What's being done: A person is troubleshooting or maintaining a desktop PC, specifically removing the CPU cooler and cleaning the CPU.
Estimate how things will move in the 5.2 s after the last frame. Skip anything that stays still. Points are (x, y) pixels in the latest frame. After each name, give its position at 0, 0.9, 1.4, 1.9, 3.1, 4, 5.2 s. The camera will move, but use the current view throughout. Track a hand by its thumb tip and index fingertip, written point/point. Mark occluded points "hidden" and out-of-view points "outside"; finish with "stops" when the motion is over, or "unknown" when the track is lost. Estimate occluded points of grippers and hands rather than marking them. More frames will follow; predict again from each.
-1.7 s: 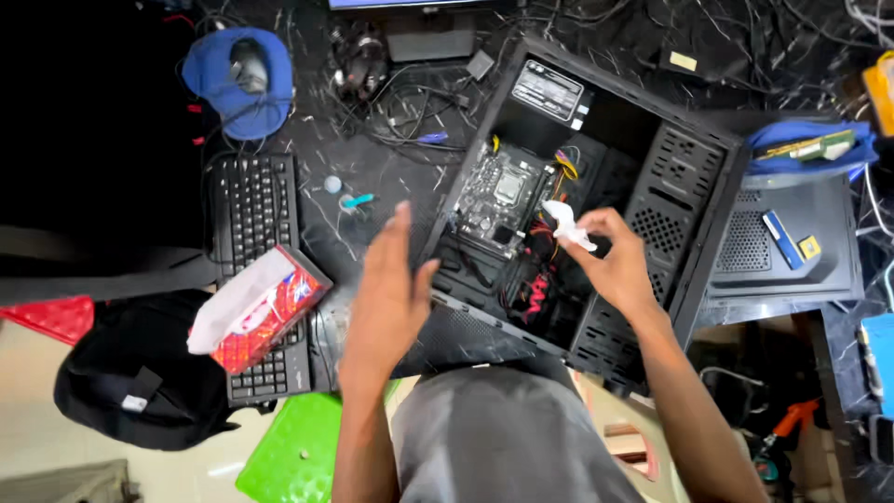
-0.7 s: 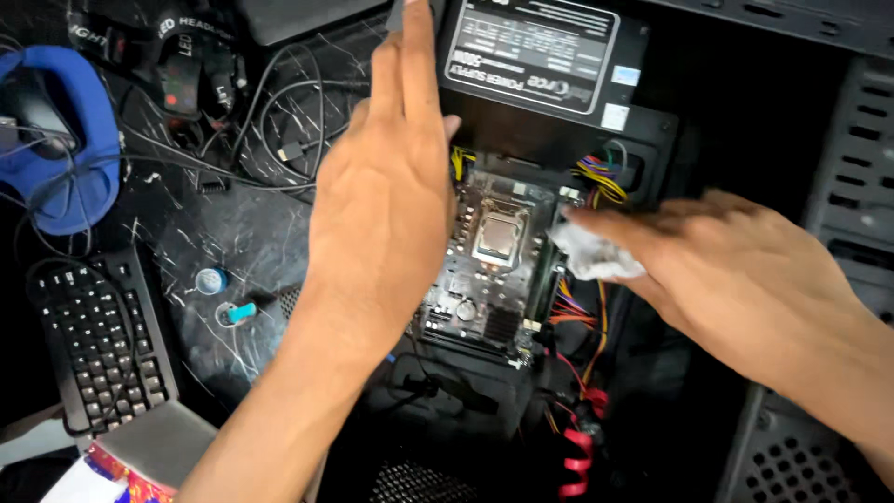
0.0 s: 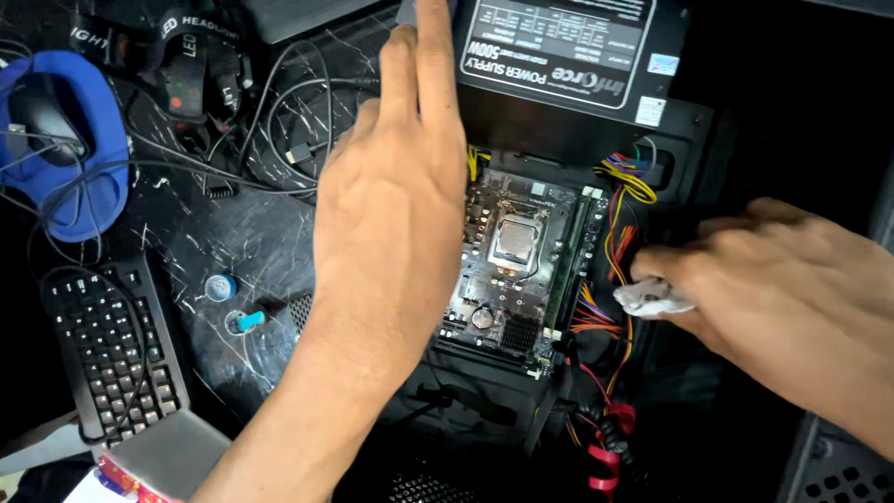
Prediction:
left hand: (401, 174)/outside (397, 185)/outside (400, 181)/(430, 0) (408, 181)/(432, 9) (447, 130)/(434, 15) (436, 146)/(437, 13) (385, 185)/(438, 8)
right hand: (655, 313)/(669, 299) (716, 280)/(671, 278) (727, 292)/(663, 283) (685, 313)/(663, 291) (674, 309)/(652, 278) (654, 316)/(640, 268) (650, 322)/(648, 276)

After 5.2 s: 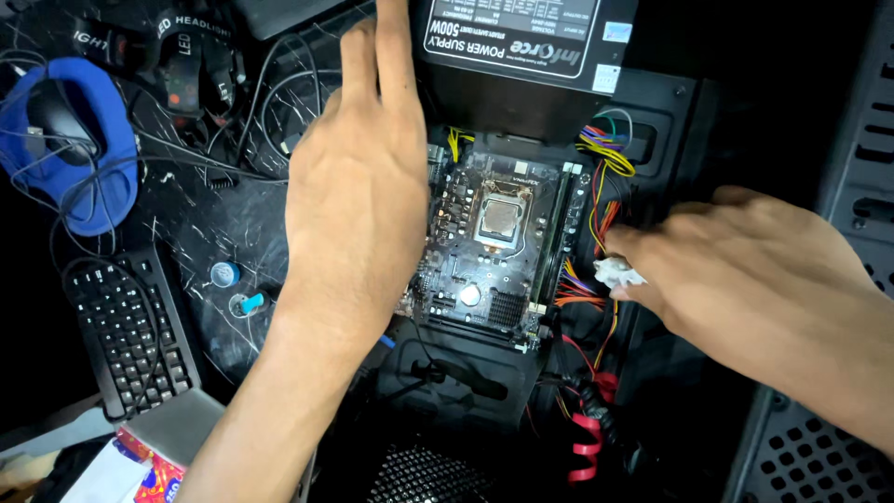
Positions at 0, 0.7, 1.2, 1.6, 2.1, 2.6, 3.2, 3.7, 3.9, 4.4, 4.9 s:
crumpled white tissue: (617, 274) (619, 275) (625, 273) (622, 275) (619, 276) (616, 260) (614, 257) (662, 261) outside outside outside
left hand: (357, 167)/outside (353, 160)/(388, 18) (353, 165)/(392, 19) (403, 135)/(389, 22) (409, 129)/(391, 20) (492, 378)/(514, 292) (493, 405)/(524, 330) (493, 384)/(521, 327) (495, 380)/(524, 326) (488, 357)/(498, 346) (428, 123)/(341, 77)
right hand: (625, 294)/(625, 250) (636, 279)/(638, 265) (687, 274)/(626, 278) (638, 279)/(647, 283) (619, 277)/(631, 276) (648, 273)/(649, 268) (651, 262)/(665, 279) (717, 293)/(701, 302) outside outside (617, 400)/(587, 337)

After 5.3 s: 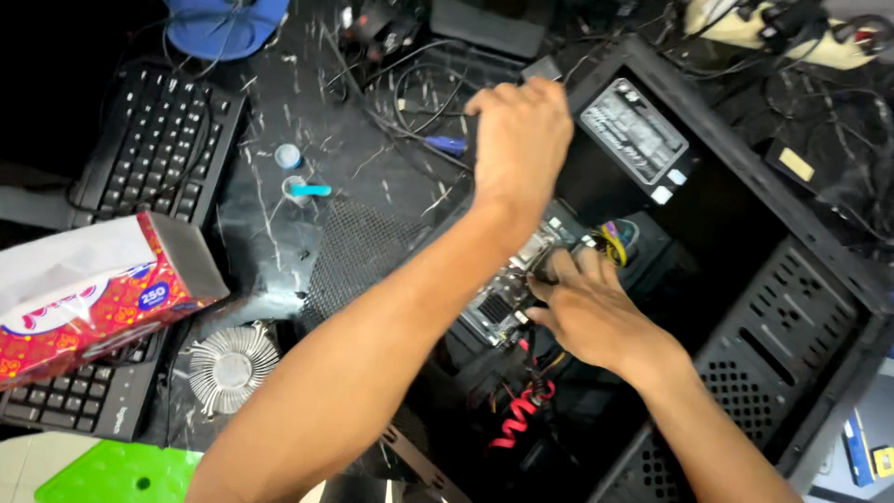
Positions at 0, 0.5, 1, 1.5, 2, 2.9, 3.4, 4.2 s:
left hand: (541, 109)/(532, 83) (538, 112)/(527, 90) (533, 132)/(525, 93) (527, 147)/(527, 93) (519, 160)/(531, 97) (533, 125)/(533, 100) (530, 135)/(534, 103) (528, 126)/(536, 99)
right hand: (533, 314)/(531, 282) (520, 323)/(534, 288) (515, 315)/(528, 286) (505, 326)/(529, 297) (544, 284)/(554, 313) (582, 225)/(598, 230) (605, 225)/(590, 229) (517, 280)/(570, 213)

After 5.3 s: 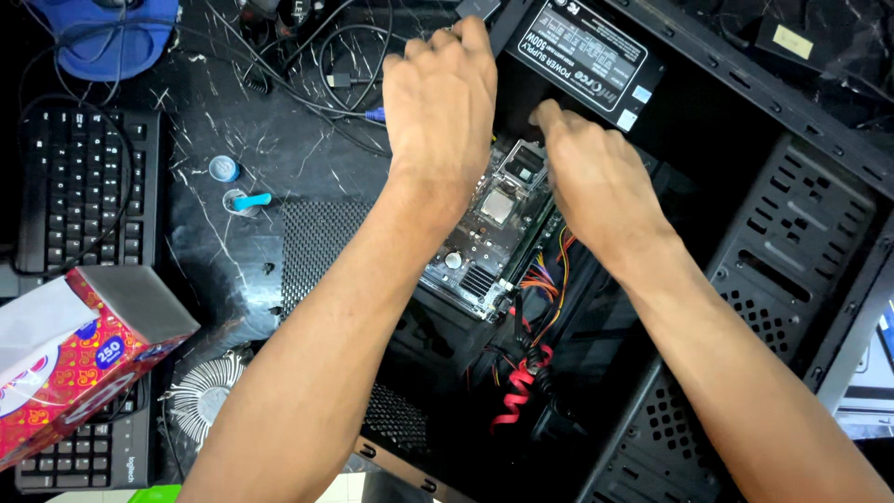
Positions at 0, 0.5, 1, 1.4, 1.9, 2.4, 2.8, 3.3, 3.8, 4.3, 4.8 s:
crumpled white tissue: hidden hidden hidden hidden outside (501, 205) (500, 199) (503, 199) (500, 202) (489, 216) (486, 216)
left hand: (458, 104)/(455, 38) (460, 99)/(453, 35) (493, 111)/(463, 55) (496, 112)/(466, 53) (491, 119)/(457, 22) (458, 132)/(447, 28) (459, 85)/(451, 30) (450, 133)/(455, 30) (451, 126)/(451, 30) (448, 128)/(450, 30) (448, 133)/(450, 30)
right hand: (578, 156)/(543, 126) (539, 186)/(529, 159) (756, 276)/(789, 223) (812, 373)/(804, 337) outside (511, 208)/(500, 193) (501, 201)/(502, 184) (508, 201)/(508, 183) (510, 209)/(502, 188) (516, 207)/(496, 214) (506, 210)/(496, 215)

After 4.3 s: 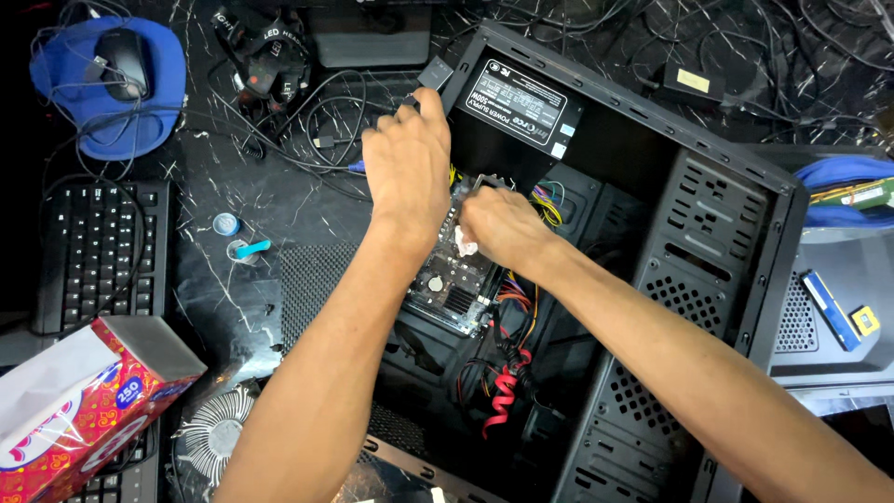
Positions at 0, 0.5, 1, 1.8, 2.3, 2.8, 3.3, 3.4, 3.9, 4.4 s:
left hand: (422, 170)/(415, 96) (422, 174)/(415, 95) (425, 137)/(412, 99) (422, 159)/(415, 97) (426, 137)/(414, 97) (436, 165)/(415, 96) (426, 150)/(416, 101) (425, 152)/(414, 97) (423, 162)/(414, 98) (424, 161)/(413, 98)
right hand: (488, 232)/(472, 240) (479, 235)/(472, 241) (470, 229)/(478, 234) (497, 236)/(474, 246) (497, 225)/(477, 232) (481, 225)/(480, 232) (485, 237)/(472, 244) (483, 239)/(472, 246) (480, 235)/(478, 232) (482, 227)/(474, 233)

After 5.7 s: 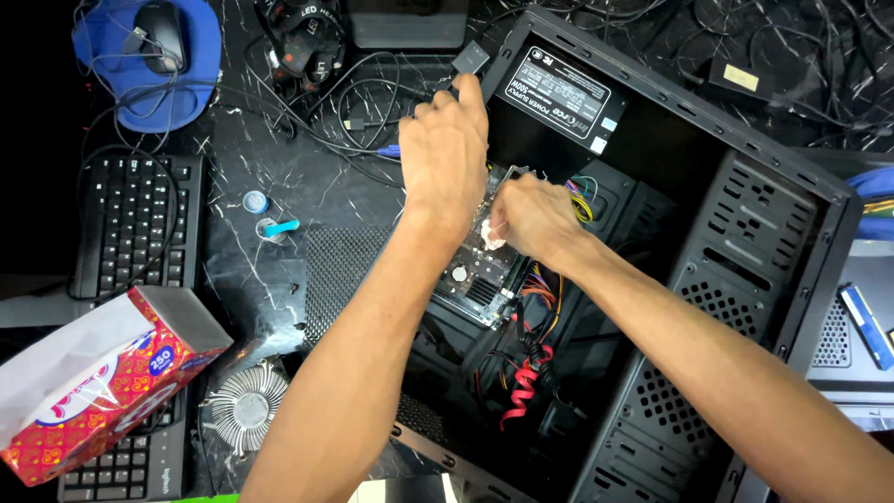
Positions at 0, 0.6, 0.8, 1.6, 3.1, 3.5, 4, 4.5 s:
left hand: (467, 147)/(455, 88) (491, 162)/(452, 84) (466, 149)/(452, 82) (458, 138)/(456, 89) (479, 152)/(458, 86) (465, 143)/(459, 92) (478, 155)/(458, 90) (480, 156)/(457, 89)
right hand: (506, 228)/(497, 230) (528, 221)/(503, 232) (530, 219)/(503, 226) (505, 214)/(504, 219) (500, 215)/(496, 224) (518, 227)/(507, 223) (525, 221)/(515, 232) (528, 222)/(518, 229)

